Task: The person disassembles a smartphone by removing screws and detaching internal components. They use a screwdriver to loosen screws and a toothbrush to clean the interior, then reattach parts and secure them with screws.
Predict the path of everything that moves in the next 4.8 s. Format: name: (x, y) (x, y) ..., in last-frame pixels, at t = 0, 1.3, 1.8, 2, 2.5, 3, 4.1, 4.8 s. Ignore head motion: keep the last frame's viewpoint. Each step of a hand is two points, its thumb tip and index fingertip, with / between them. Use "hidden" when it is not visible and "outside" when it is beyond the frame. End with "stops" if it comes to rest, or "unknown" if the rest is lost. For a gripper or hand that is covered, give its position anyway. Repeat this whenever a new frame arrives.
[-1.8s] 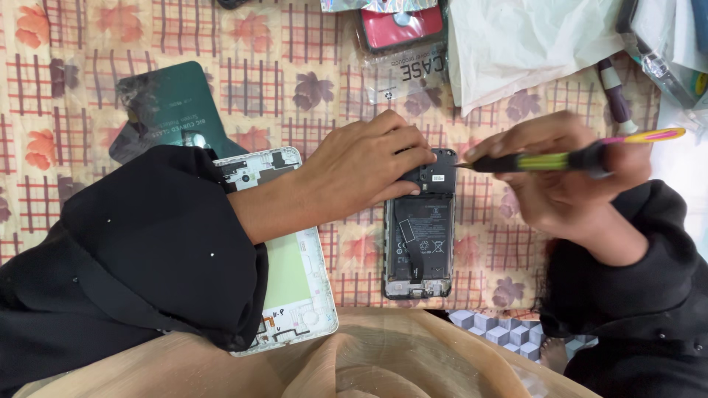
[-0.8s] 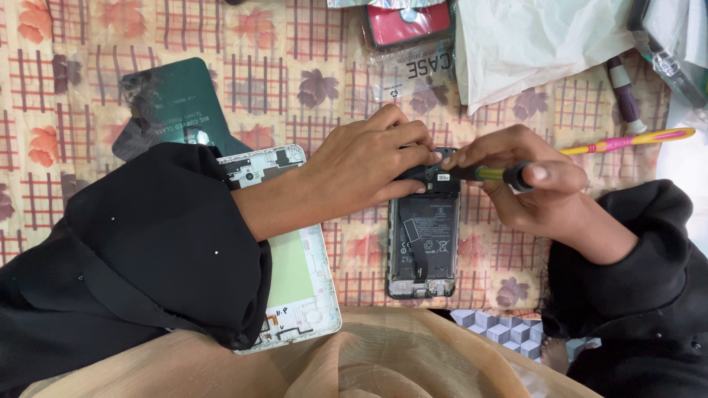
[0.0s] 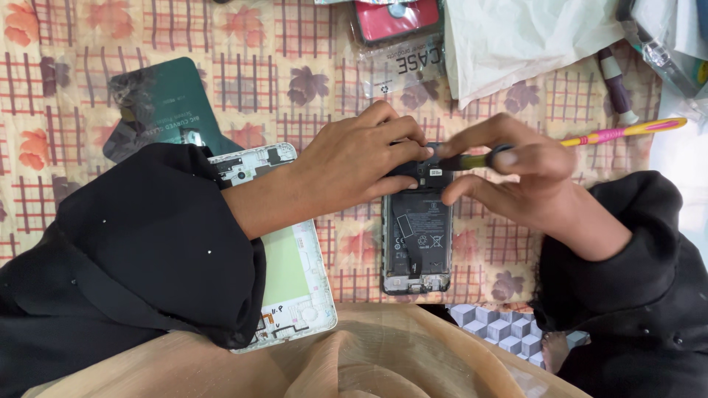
green and black screwdriver: (473, 161) (490, 153) (493, 150) (481, 165) (497, 145) (496, 151) (508, 160) (501, 164)
left hand: (410, 189)/(422, 154) (397, 199)/(425, 156) (405, 198)/(413, 144) (401, 198)/(405, 142) (402, 196)/(402, 139) (404, 194)/(405, 135) (406, 193)/(410, 138) (406, 195)/(410, 138)
right hand: (451, 188)/(495, 159) (458, 173)/(525, 135) (459, 178)/(494, 152) (449, 177)/(507, 144) (454, 177)/(518, 152) (458, 168)/(517, 132) (461, 170)/(534, 154) (458, 172)/(535, 156)

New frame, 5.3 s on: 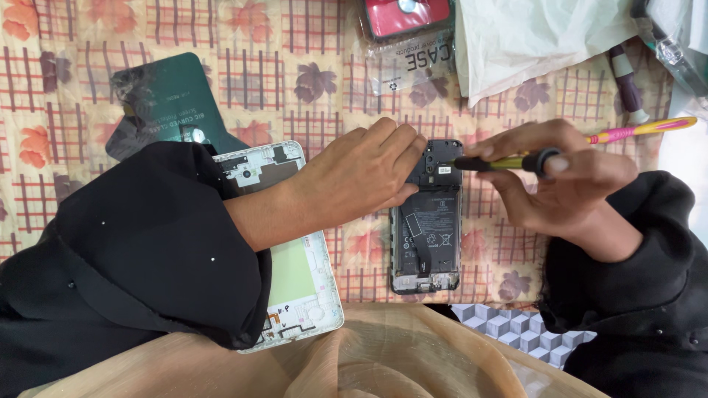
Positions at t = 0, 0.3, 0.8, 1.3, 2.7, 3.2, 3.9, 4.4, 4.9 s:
green and black screwdriver: (503, 164) (504, 165) (505, 167) (510, 166) (557, 178) (534, 211) (518, 177) (495, 215) (470, 212)
black motherboard cover plate: (434, 166) (434, 166) (434, 166) (434, 166) (423, 167) (391, 130) (329, 110) stops
left hand: (409, 195)/(411, 137) (407, 194)/(410, 136) (407, 193)/(412, 135) (408, 192)/(412, 133) (405, 191)/(411, 142) (389, 120)/(394, 104) (393, 211)/(409, 166) (394, 211)/(414, 175) (390, 207)/(414, 175)
right hand: (484, 171)/(543, 154) (487, 177)/(551, 170) (478, 188)/(558, 169) (489, 178)/(553, 162) (503, 176)/(621, 187) (490, 218)/(524, 186) (476, 185)/(522, 156) (457, 210)/(470, 203) (443, 219)/(460, 206)

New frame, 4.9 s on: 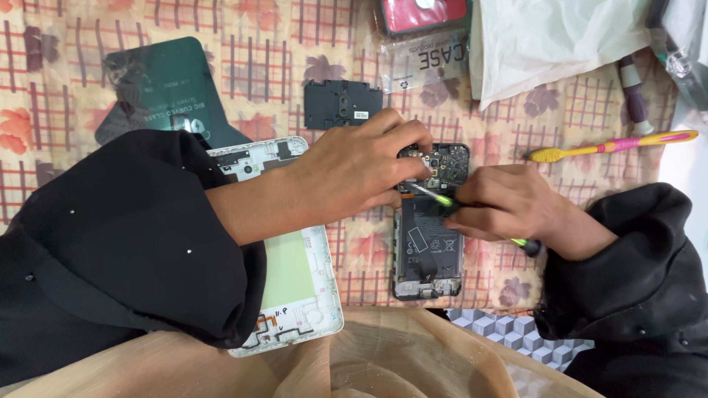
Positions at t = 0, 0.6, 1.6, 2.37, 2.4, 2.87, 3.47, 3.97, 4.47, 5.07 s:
green and black screwdriver: (476, 216) (517, 221) (487, 182) (497, 212) (504, 209) (555, 163) (550, 113) stops
phone motherboard: (440, 167) (440, 167) (432, 171) (436, 190) (434, 192) (410, 90) (334, 58) (311, 34) stops
yellow and pink toothbrush: (615, 146) (615, 146) (615, 146) (615, 146) (615, 146) (615, 146) (615, 146) (597, 115) (493, 155) (502, 168)
left hand: (394, 207)/(419, 176) (393, 208)/(419, 176) (394, 206)/(426, 139) (398, 204)/(420, 147) (398, 204)/(423, 149) (397, 86)/(380, 87) (329, 26)/(326, 6) (406, 230)/(418, 211) (391, 253)/(409, 228) (386, 242)/(413, 228)
right hand: (447, 222)/(466, 210) (487, 205)/(498, 208) (446, 177)/(452, 165) (448, 189)/(493, 190) (452, 187)/(499, 190) (518, 118)/(540, 119) (590, 117)/(603, 89) (587, 135)/(586, 114) (510, 169)/(507, 158) (515, 176)/(513, 171)

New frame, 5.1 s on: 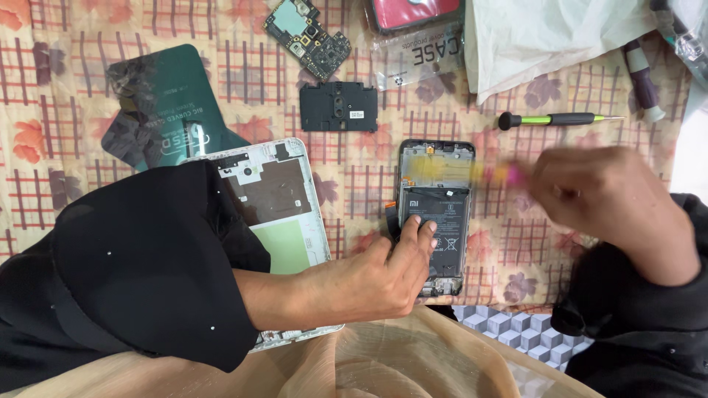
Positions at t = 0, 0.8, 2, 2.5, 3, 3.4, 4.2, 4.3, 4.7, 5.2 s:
yellow and pink toothbrush: (503, 174) (524, 155) (551, 147) (540, 153) (540, 147) (538, 159) (538, 172) (523, 185) (478, 189) (481, 177)
left hand: (388, 246)/(415, 231) (392, 254)/(415, 236) (380, 240)/(421, 232) (374, 237)/(420, 231) (369, 238)/(420, 230) (376, 241)/(417, 230) (363, 234)/(419, 230) (363, 233)/(418, 230) (366, 234)/(416, 230) (370, 234)/(415, 228)
right hand: (522, 176)/(520, 171) (534, 178)/(534, 172) (563, 173)/(565, 168) (548, 173)/(551, 164) (548, 163)/(550, 155) (549, 171)/(555, 154) (543, 183)/(542, 172) (535, 193)/(531, 174) (505, 197)/(499, 181) (497, 189)/(500, 173)

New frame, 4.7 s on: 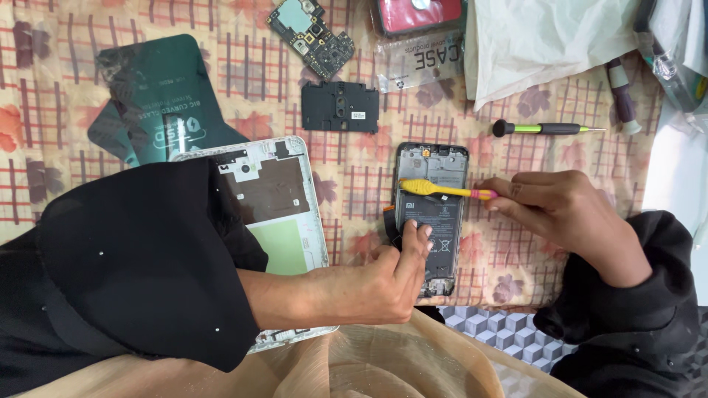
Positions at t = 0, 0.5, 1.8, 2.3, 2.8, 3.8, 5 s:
green and black screwdriver: (547, 128) (547, 128) (547, 128) (557, 128) (637, 126) (665, 172) (620, 170)
phone motherboard: (311, 36) (311, 36) (311, 36) (311, 36) (318, 40) (369, 59) (439, 179)
yellow and pink toothbrush: (478, 193) (481, 182) (588, 141) (573, 171) stops
left hand: (364, 236)/(416, 233) (369, 236)/(414, 231) (394, 253)/(423, 236) (385, 179)/(398, 156) (335, 130)/(323, 76) (340, 96)/(320, 31) (419, 193)/(426, 149)
right hand: (501, 201)/(495, 186) (493, 194)/(496, 178) (599, 145)/(604, 132) (556, 133)/(564, 118) (614, 125)/(648, 125) (622, 148)/outside (590, 147)/(707, 190)

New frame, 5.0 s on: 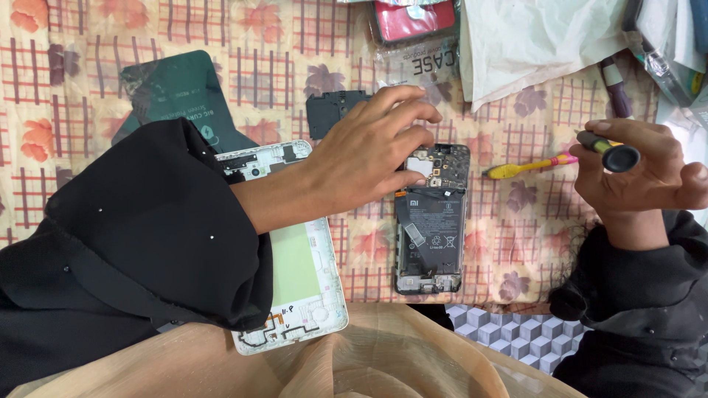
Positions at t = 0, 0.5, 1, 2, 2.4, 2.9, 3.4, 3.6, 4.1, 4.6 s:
green and black screwdriver: (604, 148) (613, 150) (612, 171) (484, 207) (487, 204) (482, 210) (497, 205) (460, 237) (438, 232) (478, 211)
left hand: (419, 185)/(423, 142) (412, 182)/(426, 141) (410, 180)/(432, 144) (413, 179)/(435, 149) (413, 178)/(436, 147) (415, 180)/(440, 146) (409, 180)/(438, 156) (407, 171)/(438, 155) (414, 189)/(425, 156) (406, 184)/(423, 150)
right hand: (579, 133)/(685, 160) (570, 134)/(642, 151) (579, 160)/(613, 160) (471, 212)/(469, 207) (467, 213)/(468, 206) (475, 200)/(463, 211) (464, 192)/(477, 208) (428, 250)/(444, 240) (430, 235)/(425, 235) (449, 205)/(458, 212)

